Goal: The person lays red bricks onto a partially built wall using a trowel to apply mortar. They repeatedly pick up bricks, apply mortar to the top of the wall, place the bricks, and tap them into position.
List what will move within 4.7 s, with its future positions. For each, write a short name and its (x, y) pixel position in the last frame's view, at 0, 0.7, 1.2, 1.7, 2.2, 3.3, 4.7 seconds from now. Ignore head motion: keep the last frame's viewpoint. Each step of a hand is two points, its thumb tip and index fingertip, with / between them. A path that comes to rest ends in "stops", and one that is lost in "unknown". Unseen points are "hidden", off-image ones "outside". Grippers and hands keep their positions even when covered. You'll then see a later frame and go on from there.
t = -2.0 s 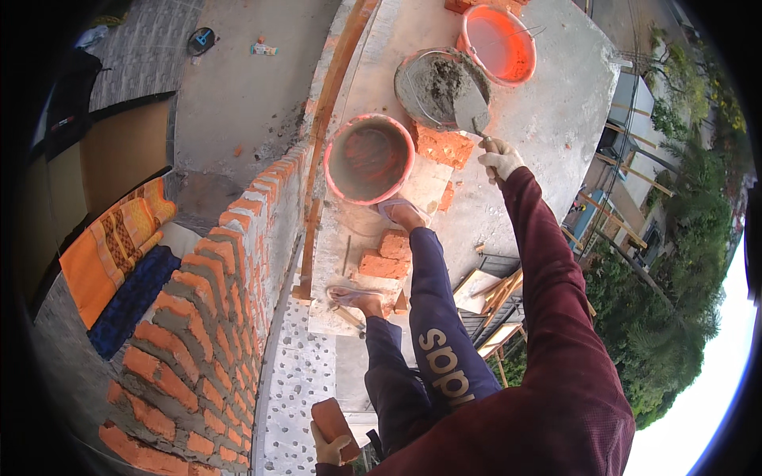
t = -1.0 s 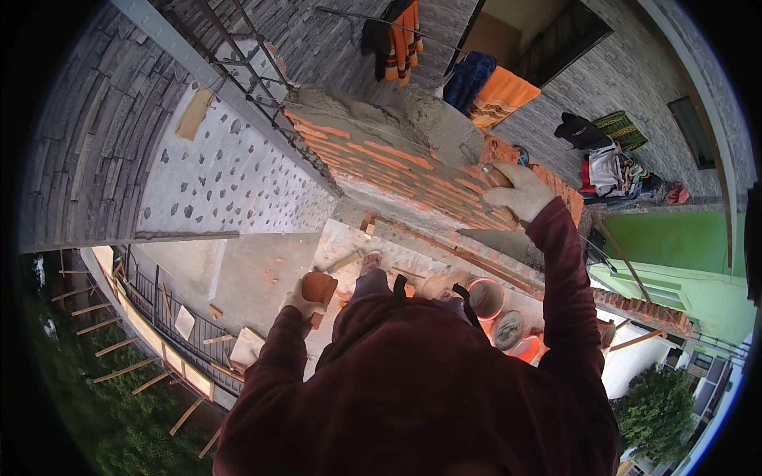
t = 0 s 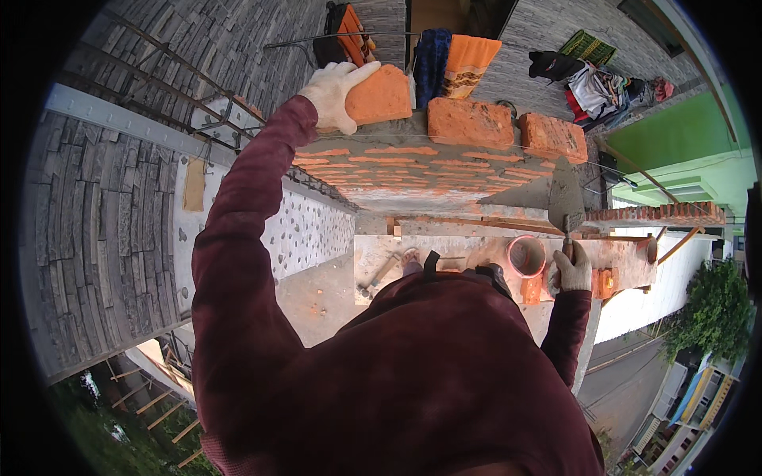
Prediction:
steel trowel with wooden handle: (566, 202) (557, 264) (542, 248) (455, 109) (405, 87) (376, 104) (430, 172)
red brick: (376, 95) (384, 115) (388, 116) (382, 120) (384, 120) (378, 120) (388, 121)
left hand: (349, 126)/(374, 65) (355, 135)/(390, 87) (358, 139)/(393, 90) (367, 127)/(379, 83) (366, 121)/(379, 91) (350, 117)/(341, 93) (363, 124)/(367, 108)
right hand: (558, 253)/(563, 244) (545, 306)/(550, 299) (536, 296)/(543, 284) (478, 184)/(485, 154) (425, 149)/(430, 125) (403, 144)/(407, 125) (435, 200)/(444, 189)

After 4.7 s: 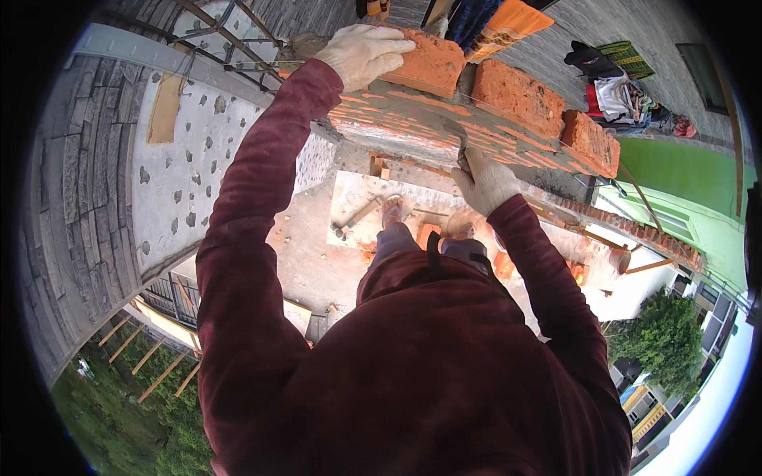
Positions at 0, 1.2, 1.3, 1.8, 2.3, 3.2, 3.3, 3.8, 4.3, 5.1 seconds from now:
steel trowel with wooden handle: (457, 134) (535, 157) (548, 164) (542, 61) (578, 105) (626, 193) (595, 239) (517, 279) (495, 277) (504, 266)
left hand: (393, 60)/(402, 41) (375, 78)/(387, 53) (375, 80)/(387, 54) (416, 118)/(419, 75) (427, 118)/(431, 75) (340, 210)/(333, 193) (336, 265)/(330, 261) (406, 248)/(392, 241) (444, 258)/(443, 240) (442, 252)/(432, 242)
right hand: (456, 167)/(467, 157) (532, 177)/(538, 169) (546, 190)/(552, 181) (572, 104)/(572, 96) (469, 38)/(467, 30) (622, 276)/(618, 253) (592, 297)/(586, 287) (498, 283)/(496, 286) (489, 283)/(485, 286) (489, 279)/(488, 282)

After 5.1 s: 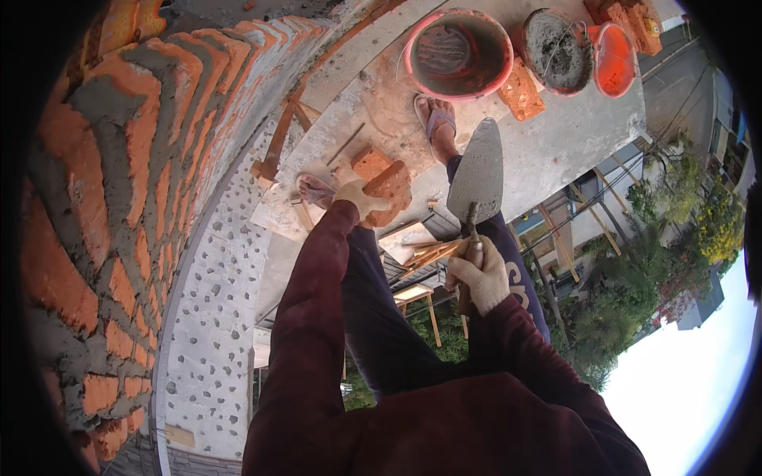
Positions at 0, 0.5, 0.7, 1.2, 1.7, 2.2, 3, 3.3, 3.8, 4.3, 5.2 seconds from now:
steel trowel with wooden handle: (477, 181) (337, 410) hidden hidden outside hidden (92, 438) (88, 424) (89, 433) (93, 413) (100, 387)
short broken red brick: (387, 193) (332, 396) (281, 470) (151, 440) (129, 406) (129, 412) (120, 416) (122, 408) (120, 412) (121, 388) (129, 380)
left hand: (386, 209)/(371, 195) (341, 418)/(335, 334) outside/(268, 412) (156, 450)/(142, 424) (128, 415)/(124, 393) (130, 425)/(123, 402) (132, 439)/(121, 406) (136, 432)/(126, 408) (129, 433)/(120, 418) (115, 400)/(108, 386) (153, 401)/(150, 382)
right hand: (452, 261)/(459, 254) (370, 427)/(343, 381) outside outside (270, 456)/(265, 448) outside (111, 431)/(99, 413) (106, 416)/(98, 399) (105, 420)/(95, 413) (108, 405)/(100, 394) (112, 380)/(99, 369)

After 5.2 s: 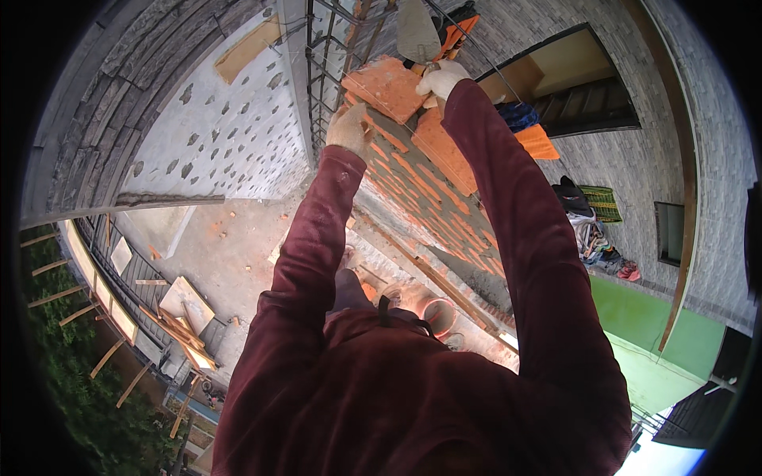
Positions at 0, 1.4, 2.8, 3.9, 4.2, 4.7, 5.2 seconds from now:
steel trowel with wooden handle: (417, 33) (414, 38) (422, 78) (414, 198) (454, 244) (438, 91) (486, 101)
left hand: (362, 104)/(352, 100) (351, 68)/(353, 75) (366, 69)/(358, 76) (275, 247)/(273, 252) (314, 196)/(309, 178) (390, 137)/(395, 102) (387, 138)/(397, 99)
right hand: (423, 93)/(427, 75) (420, 91)/(428, 82) (423, 133)/(438, 122) (400, 209)/(412, 201) (433, 255)/(448, 244) (435, 160)/(450, 145) (467, 183)/(485, 163)

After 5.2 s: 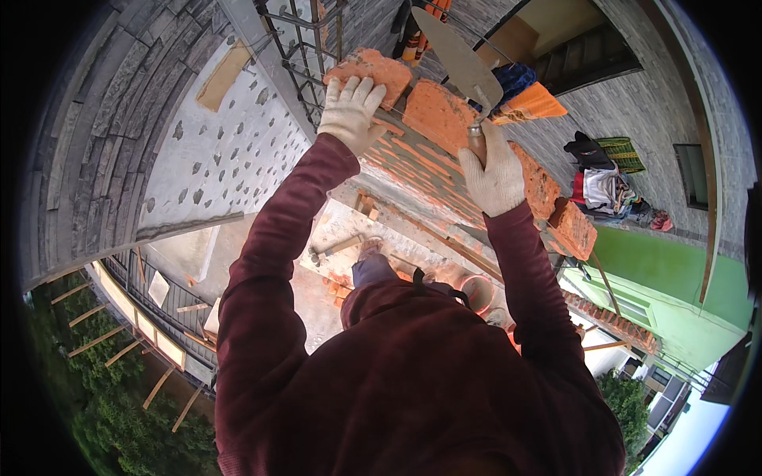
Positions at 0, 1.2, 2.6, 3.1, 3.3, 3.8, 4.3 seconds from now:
steel trowel with wooden handle: (463, 67) (496, 94) (395, 20) outside (495, 8) (388, 222) (329, 314)
short broken red brick: (370, 76) (367, 77) (387, 66) (405, 43) (444, 85) (419, 276) (333, 357)
left hand: (380, 125)/(380, 86) (324, 94)/(321, 95) (355, 73)/(363, 71) (325, 100)/(315, 100) (408, 155)/(380, 135) (400, 272)/(404, 230) (325, 387)/(333, 341)
right hand: (463, 153)/(478, 129) (466, 166)/(481, 160) (406, 45)/(409, 47) (424, 31)/(431, 30) (471, 90)/(484, 77) (427, 298)/(430, 256) (406, 332)/(393, 311)

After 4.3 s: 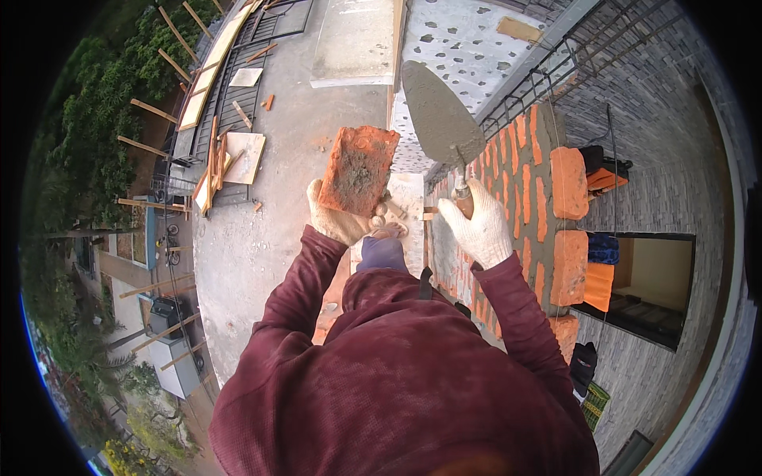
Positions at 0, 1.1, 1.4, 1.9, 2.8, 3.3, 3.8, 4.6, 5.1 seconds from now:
steel trowel with wooden handle: (444, 119) (247, 170) (263, 89) (243, 200) (273, 207) (291, 147) (453, 323) (368, 390) (364, 373)
short broken red brick: (358, 170) (269, 228) (263, 233) (259, 235) (257, 243) (274, 237) (340, 188) (385, 144) hidden
left hand: (320, 174)/(374, 165) (251, 253)/(267, 216) (247, 261)/(260, 221) (247, 265)/(259, 225) (242, 280)/(250, 237) (250, 249)/(283, 215) (342, 197)/(344, 180) (374, 159)/(405, 141) (380, 212)/(403, 188)
right hand: (446, 201)/(460, 179) (312, 204)/(309, 185) (290, 200)/(285, 175) (297, 212)/(291, 192) (316, 226)/(308, 216) (354, 213)/(359, 192) (424, 344)/(426, 347) (354, 384)/(353, 384) (354, 368)/(352, 367)

